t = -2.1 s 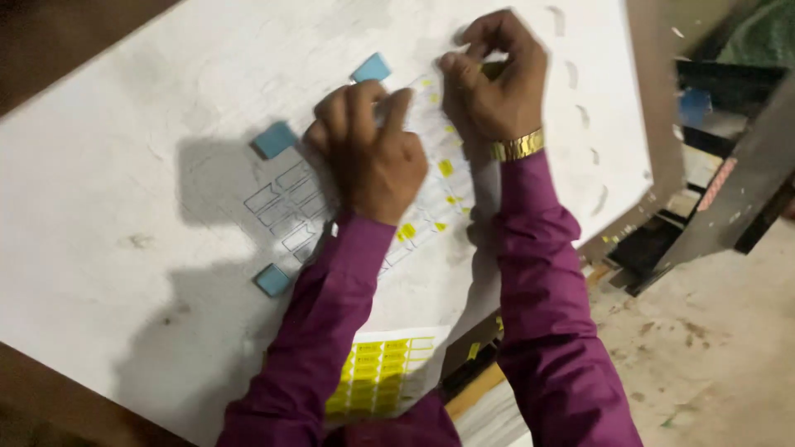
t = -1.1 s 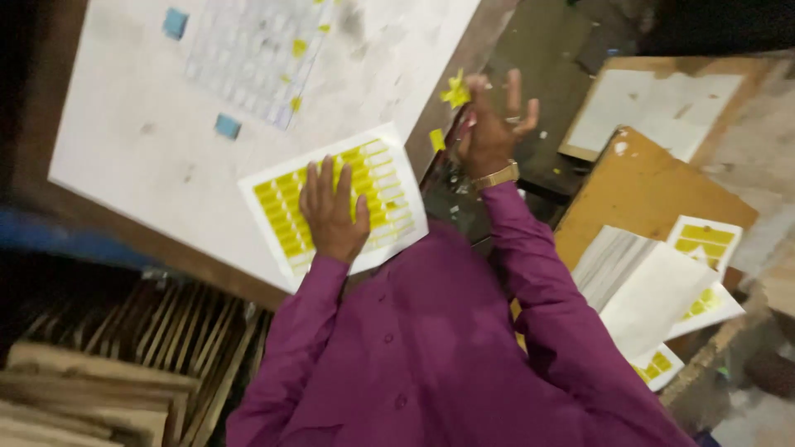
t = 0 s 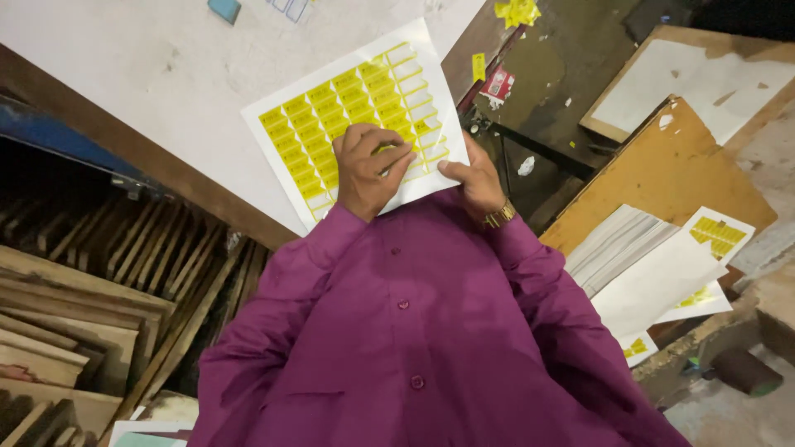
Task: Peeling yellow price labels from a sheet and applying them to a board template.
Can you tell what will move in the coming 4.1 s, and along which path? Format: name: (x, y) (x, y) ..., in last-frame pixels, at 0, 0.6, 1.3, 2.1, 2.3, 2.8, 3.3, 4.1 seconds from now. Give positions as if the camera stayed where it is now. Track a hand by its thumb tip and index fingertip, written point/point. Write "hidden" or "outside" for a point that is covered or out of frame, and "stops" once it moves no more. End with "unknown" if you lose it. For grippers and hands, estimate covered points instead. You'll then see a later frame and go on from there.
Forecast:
small yellow price label piece: hidden hidden hidden hidden hidden (370, 172) (389, 156) (387, 149)
left hand: (411, 158)/(409, 150) (410, 155)/(405, 149) (390, 155)/(386, 149) (390, 169)/(380, 145) (390, 169)/(383, 157) (387, 166)/(383, 159) (385, 156)/(375, 145) (373, 148)/(372, 142)
right hand: (441, 167)/(436, 131) (439, 162)/(436, 136) (442, 148)/(451, 121) (402, 152)/(406, 147) (401, 148)/(405, 144) (421, 131)/(422, 127) (399, 150)/(402, 146) (402, 162)/(410, 151)

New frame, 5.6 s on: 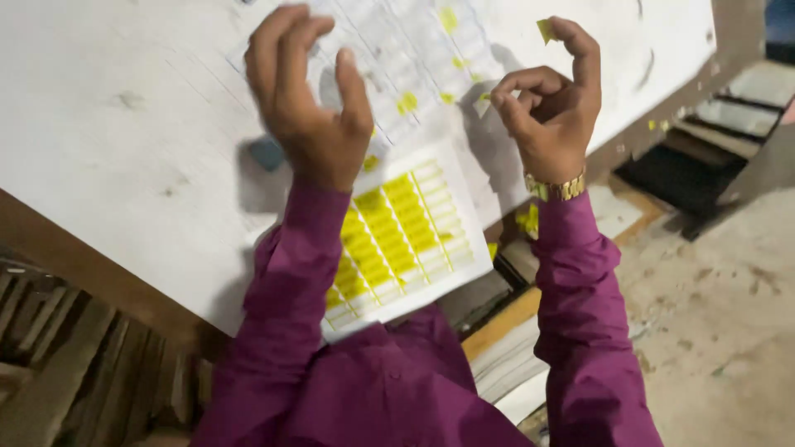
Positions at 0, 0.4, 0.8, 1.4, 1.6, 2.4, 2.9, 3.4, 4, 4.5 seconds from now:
sheet of yellow price labels: (376, 241) (376, 241) (376, 241) (376, 241) (376, 241) (376, 241) (376, 241) (365, 196) (348, 197) (356, 210)
small yellow price label piece: (484, 102) outside outside (409, 5) (409, 7) (420, 23) (428, 34) (428, 34) hidden hidden
torn yellow label scrap: (547, 30) outside outside outside outside hidden hidden (535, 190) hidden hidden
left hand: (352, 59)/(333, 26) outside outside (388, 17)/outside (392, 9)/outside outside (374, 28)/(391, 7) (416, 182)/(426, 149) (408, 264)/(420, 254) (421, 274)/(425, 268)
right hand: (503, 87)/(563, 26) outside outside outside outside outside (488, 81)/outside (529, 200)/(538, 199) (441, 260)/(439, 245) (445, 280)/(439, 247)

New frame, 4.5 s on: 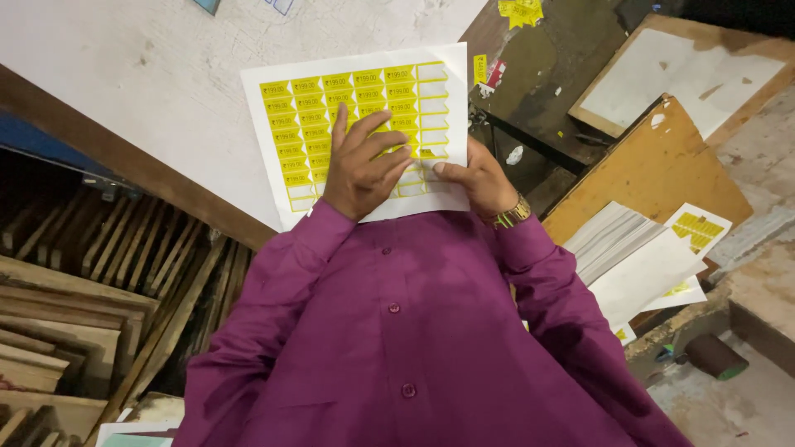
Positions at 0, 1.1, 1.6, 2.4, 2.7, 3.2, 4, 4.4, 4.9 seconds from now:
small yellow price label piece: hidden hidden hidden hidden hidden (408, 188) (408, 185) (394, 180) (394, 154)
left hand: (409, 164)/(409, 153) (402, 163)/(393, 131) (400, 166)/(392, 142) (392, 166)/(393, 162) (393, 175)/(394, 169) (402, 184)/(388, 191) (402, 187)/(399, 170) (386, 178)/(390, 161) (378, 162)/(385, 135)
right hand: (439, 167)/(429, 136) (413, 158)/(410, 148) (415, 156)/(414, 149) (431, 146)/(415, 130) (427, 148)/(414, 126) (416, 185)/(409, 164) (416, 185)/(412, 153) (421, 180)/(434, 150) (406, 156)/(403, 144)

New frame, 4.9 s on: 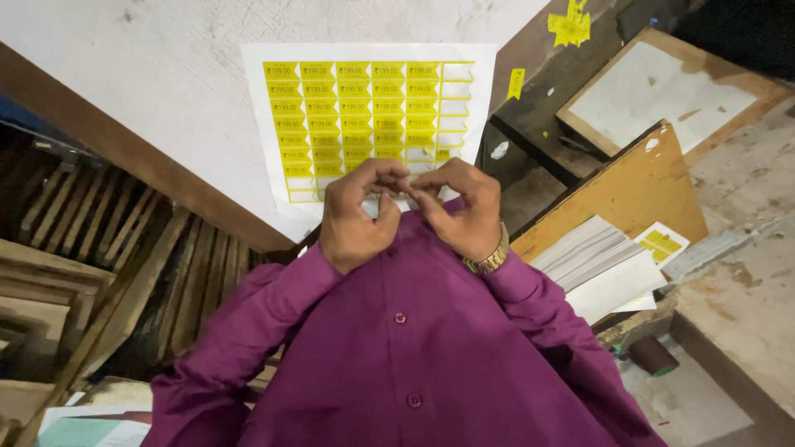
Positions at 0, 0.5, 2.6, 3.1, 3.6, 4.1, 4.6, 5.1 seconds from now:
sheet of yellow price labels: (368, 130) (365, 109) outside stops
small yellow price label piece: (407, 189) (439, 129) hidden hidden hidden hidden outside outside
left hand: (388, 194)/(401, 166) (374, 132)/(370, 89) outside outside outside outside outside outside
right hand: (420, 191)/(419, 180) (449, 139)/(451, 136) unknown

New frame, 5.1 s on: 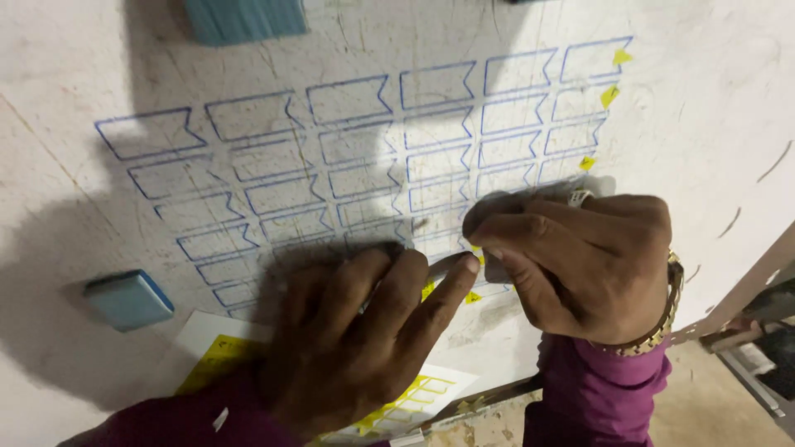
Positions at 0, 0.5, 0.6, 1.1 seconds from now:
left hand: (427, 305)/(461, 262) (407, 286)/(453, 245) (402, 286)/(444, 242) (394, 301)/(431, 257)
right hand: (486, 235)/(483, 227) (540, 220)/(546, 176) (544, 222)/(554, 185) (531, 232)/(549, 205)

